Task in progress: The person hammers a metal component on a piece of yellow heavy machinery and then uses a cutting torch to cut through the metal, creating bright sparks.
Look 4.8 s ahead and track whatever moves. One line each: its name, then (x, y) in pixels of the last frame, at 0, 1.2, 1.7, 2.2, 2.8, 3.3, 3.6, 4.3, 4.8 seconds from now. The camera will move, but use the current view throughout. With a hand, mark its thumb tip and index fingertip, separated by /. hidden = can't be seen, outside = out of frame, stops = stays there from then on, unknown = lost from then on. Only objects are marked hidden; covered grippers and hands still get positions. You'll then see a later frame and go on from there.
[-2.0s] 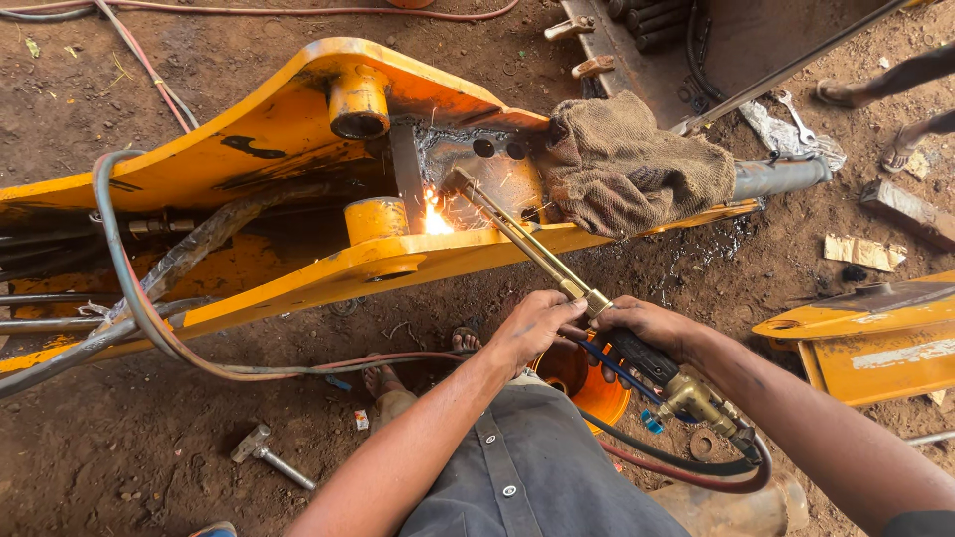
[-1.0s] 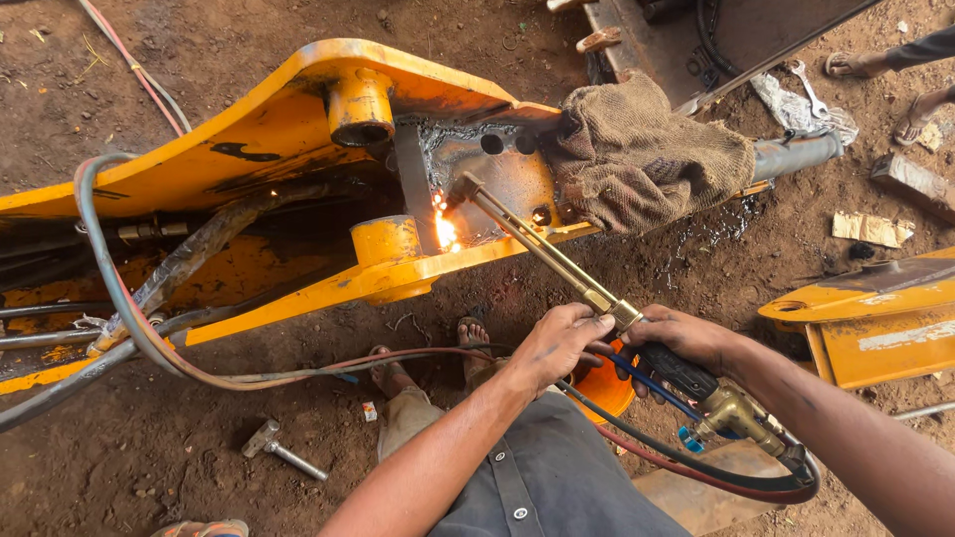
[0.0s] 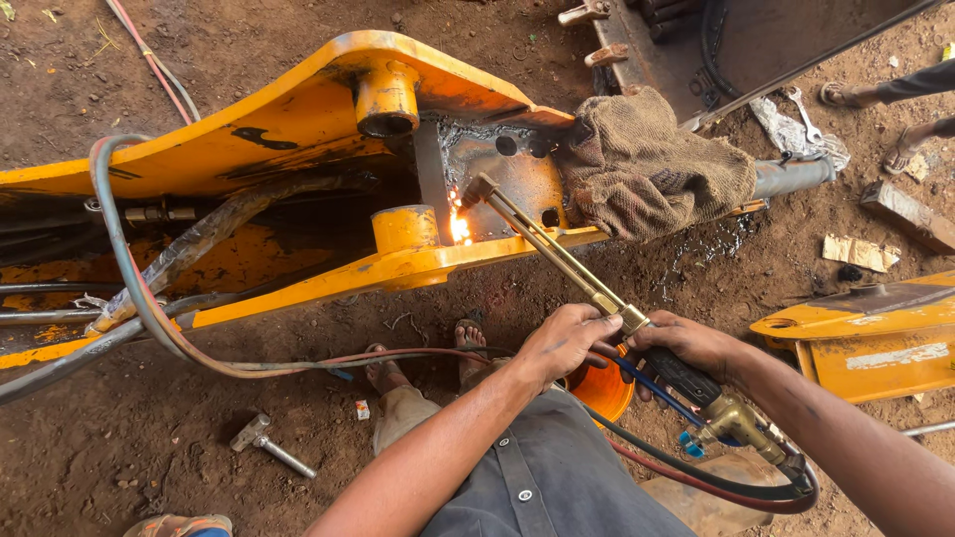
brass gas cutting torch: (633, 318) (636, 320) (637, 323) (624, 355) (554, 399) (357, 339) (392, 295) (407, 268) (388, 268)
left hand: (617, 318)/(619, 329) (621, 320)/(623, 330) (619, 319)/(620, 329) (641, 333)/(614, 334) (543, 376)/(542, 362) (362, 305)/(375, 311) (403, 267)/(412, 284) (418, 254)/(420, 274) (399, 251)/(402, 271)
right hand: (633, 336)/(633, 342) (637, 339)/(630, 350) (637, 338)/(632, 349) (609, 404)/(608, 379) (556, 469)/(567, 376) (333, 417)/(389, 324) (357, 361)/(426, 310) (385, 331)/(458, 297) (360, 326)/(434, 300)

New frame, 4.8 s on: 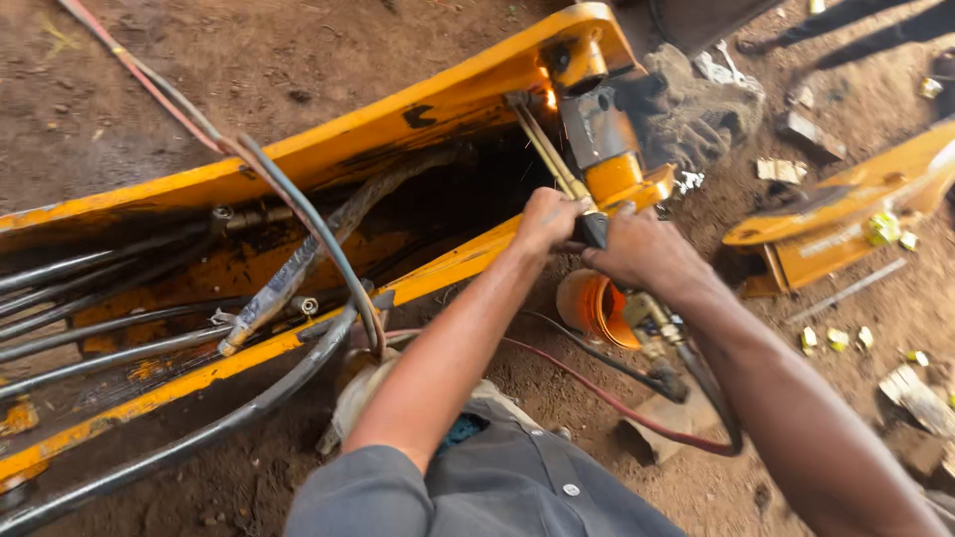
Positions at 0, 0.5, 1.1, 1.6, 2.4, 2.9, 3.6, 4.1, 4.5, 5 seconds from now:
brass gas cutting torch: (588, 209) (568, 233) (570, 240) (577, 235) (578, 232) (578, 231) (577, 231) (577, 231) (576, 233) (570, 236)
left hand: (594, 193)/(595, 210) (583, 228)/(588, 234) (581, 231)/(585, 240) (580, 230)/(586, 236) (578, 231)/(584, 236) (580, 230)/(586, 234) (579, 231)/(586, 234) (580, 229)/(586, 234) (579, 230)/(585, 236) (573, 232)/(579, 238)
right hand: (586, 257)/(633, 227) (559, 278)/(618, 235) (563, 286)/(615, 243) (573, 282)/(627, 235) (574, 280)/(624, 235) (575, 280)/(626, 228) (574, 279)/(624, 227) (573, 280)/(623, 226) (570, 281)/(621, 230) (563, 281)/(618, 233)

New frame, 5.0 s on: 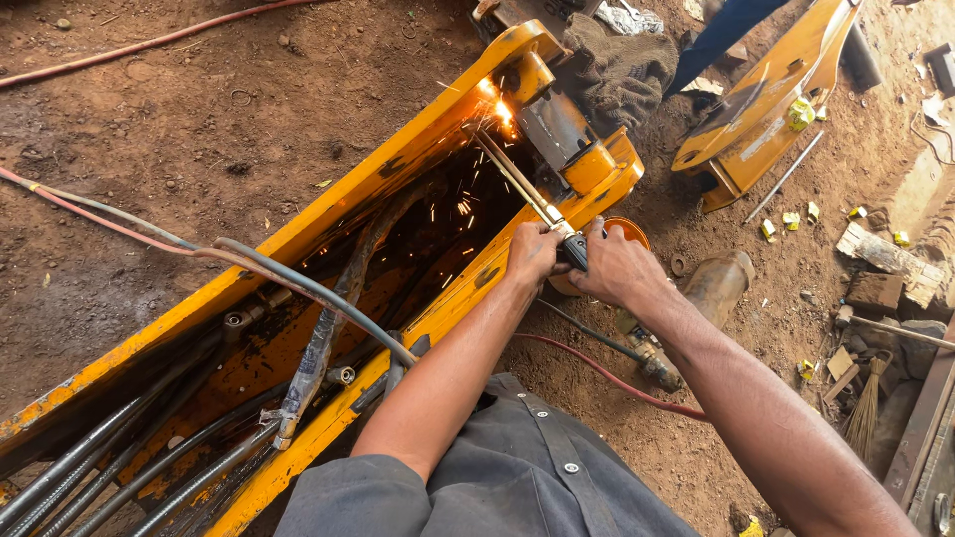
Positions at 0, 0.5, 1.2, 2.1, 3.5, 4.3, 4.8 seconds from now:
brass gas cutting torch: (564, 231) (557, 235) (558, 237) (553, 242) (550, 247) (542, 247) (542, 251)
left hand: (566, 227)/(571, 230) (560, 228)/(566, 234) (560, 231)/(565, 235) (557, 235)/(561, 240) (555, 238)/(560, 244) (549, 235)/(554, 240) (547, 238)/(550, 246)
right hand: (573, 274)/(604, 215) (555, 278)/(595, 219) (557, 282)/(596, 218) (555, 285)/(591, 228) (549, 289)/(587, 234) (536, 287)/(580, 235) (533, 290)/(578, 236)

